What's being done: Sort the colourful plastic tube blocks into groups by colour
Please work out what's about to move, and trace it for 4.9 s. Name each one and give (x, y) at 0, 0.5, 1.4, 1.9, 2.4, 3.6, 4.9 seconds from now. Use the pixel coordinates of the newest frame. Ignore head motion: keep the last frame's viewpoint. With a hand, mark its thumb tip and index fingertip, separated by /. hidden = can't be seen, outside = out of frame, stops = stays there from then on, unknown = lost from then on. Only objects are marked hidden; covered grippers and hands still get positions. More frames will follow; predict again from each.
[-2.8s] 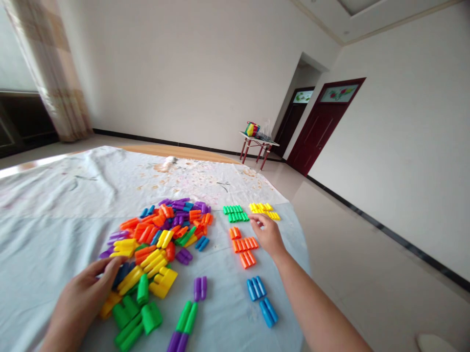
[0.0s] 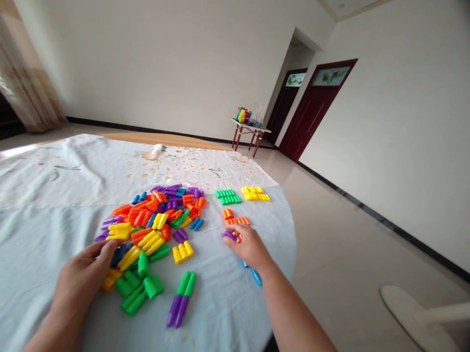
purple two-tube block: (231, 235) (266, 221) (267, 229) stops
right hand: (225, 240)/(224, 229) (263, 222)/(263, 217) (235, 234)/(231, 225) (190, 254)/(182, 246) (167, 194)/(177, 190) (182, 254)/(173, 243) (174, 273)/(167, 259)

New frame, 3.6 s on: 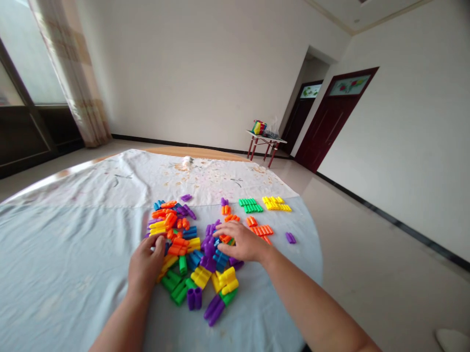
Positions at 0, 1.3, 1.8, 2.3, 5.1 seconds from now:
purple two-tube block: hidden (211, 259) (268, 234) (267, 232) (302, 237)
right hand: (220, 251)/(212, 241) (211, 268)/(205, 255) (266, 242)/(264, 228) (268, 239)/(262, 228) (292, 235)/(290, 228)

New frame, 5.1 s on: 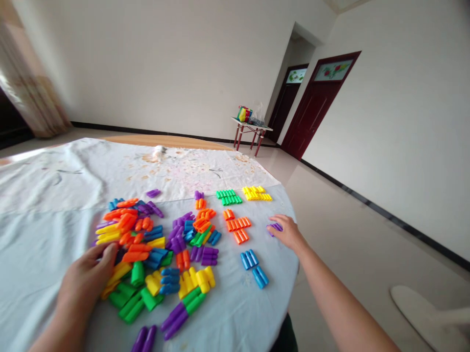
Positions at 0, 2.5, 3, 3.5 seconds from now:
purple two-tube block: (209, 255) (262, 215) stops
right hand: (269, 227)/(268, 219) (269, 218)/(255, 211) (271, 217)/(257, 211) (197, 265)/(189, 261)

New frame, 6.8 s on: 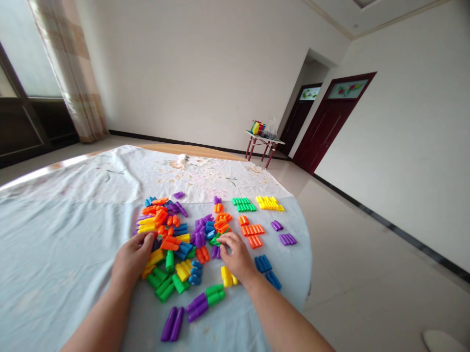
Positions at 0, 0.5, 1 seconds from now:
right hand: (223, 248)/(216, 242) (209, 255)/(205, 250) (206, 263)/(200, 252)

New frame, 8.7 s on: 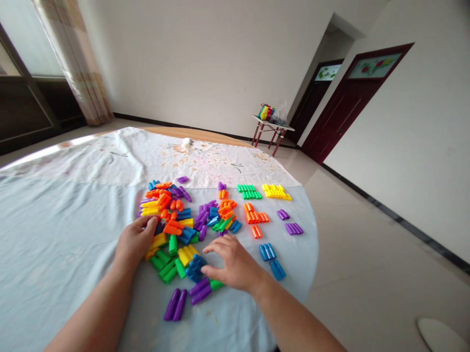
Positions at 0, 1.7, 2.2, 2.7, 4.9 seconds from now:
blue three-tube block: (195, 268) (213, 251) (213, 251) (213, 251) (278, 246)
right hand: (204, 271)/(204, 255) (272, 224)/(260, 218) (272, 224)/(261, 217) (273, 222)/(260, 213) (282, 250)/(280, 238)

